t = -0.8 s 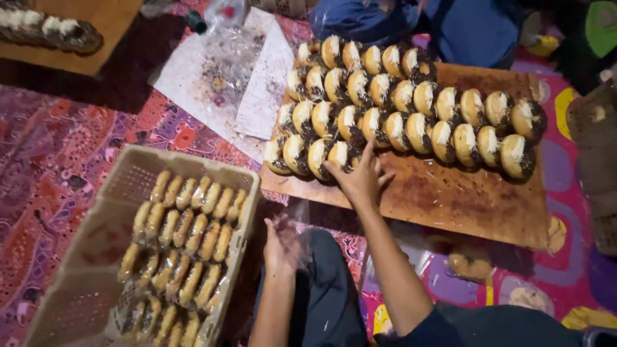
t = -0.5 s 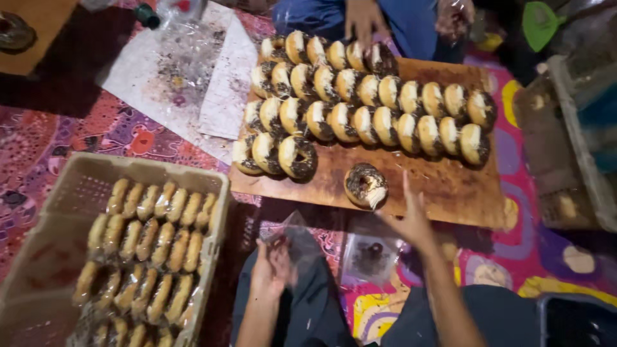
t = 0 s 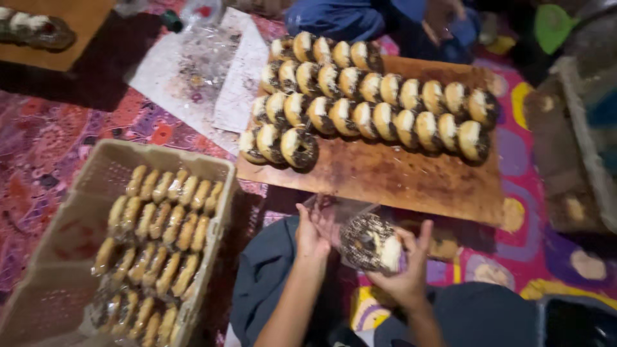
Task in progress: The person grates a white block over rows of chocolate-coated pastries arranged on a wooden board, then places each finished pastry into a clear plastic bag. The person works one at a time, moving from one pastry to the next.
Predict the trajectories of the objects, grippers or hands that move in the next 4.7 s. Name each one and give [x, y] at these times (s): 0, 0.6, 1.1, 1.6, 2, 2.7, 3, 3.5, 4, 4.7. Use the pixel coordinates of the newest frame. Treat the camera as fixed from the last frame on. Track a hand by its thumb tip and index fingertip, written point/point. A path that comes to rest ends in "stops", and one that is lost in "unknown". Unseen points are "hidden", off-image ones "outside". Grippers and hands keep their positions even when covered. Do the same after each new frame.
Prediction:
chocolate-coated donut with white topping: [371, 243] [382, 241] [431, 340] [400, 315] [317, 232] [431, 238] [445, 250] stops
clear plastic bag: [342, 220] [389, 253] [431, 336] [400, 315] [317, 232] [431, 238] [445, 250] stops
chocolate-coated donut with white topping: [299, 147] [299, 147] [299, 147] [299, 147] [299, 147] [299, 147] [299, 147] [299, 147] [334, 173] [349, 224]
clear plastic bag: hidden hidden hidden hidden hidden [375, 247] [375, 247] [371, 245] [252, 233] [329, 226]
left hand: [297, 206]/[319, 197] [380, 235]/[390, 234] [410, 299]/[416, 293] [403, 306]/[429, 291] [301, 252]/[297, 249] [360, 257]/[351, 229] [354, 255]/[350, 228] [333, 228]/[322, 217] [230, 219]/[246, 215] [312, 211]/[321, 200]
right hand: [367, 262]/[429, 216] [412, 271]/[448, 235] [431, 309]/[430, 293] [406, 328]/[397, 293] [344, 241]/[341, 239] [437, 235]/[451, 232] [363, 235]/[363, 225] [352, 271]/[353, 239] [334, 192]/[345, 144] [352, 249]/[400, 194]

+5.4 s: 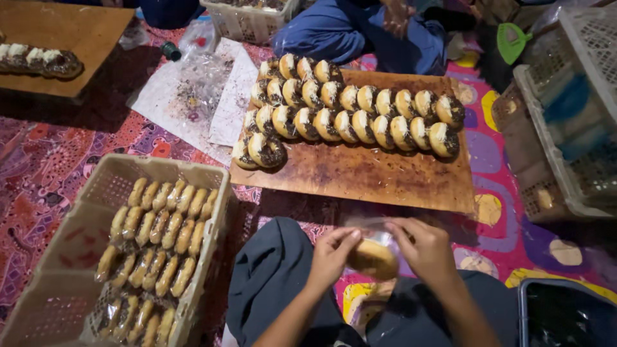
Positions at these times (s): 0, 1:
chocolate-coated donut with white topping: [372, 258] [311, 245]
clear plastic bag: [372, 248] [313, 248]
left hand: [357, 234]/[364, 230] [292, 249]/[292, 251]
right hand: [389, 228]/[389, 219] [341, 239]/[332, 239]

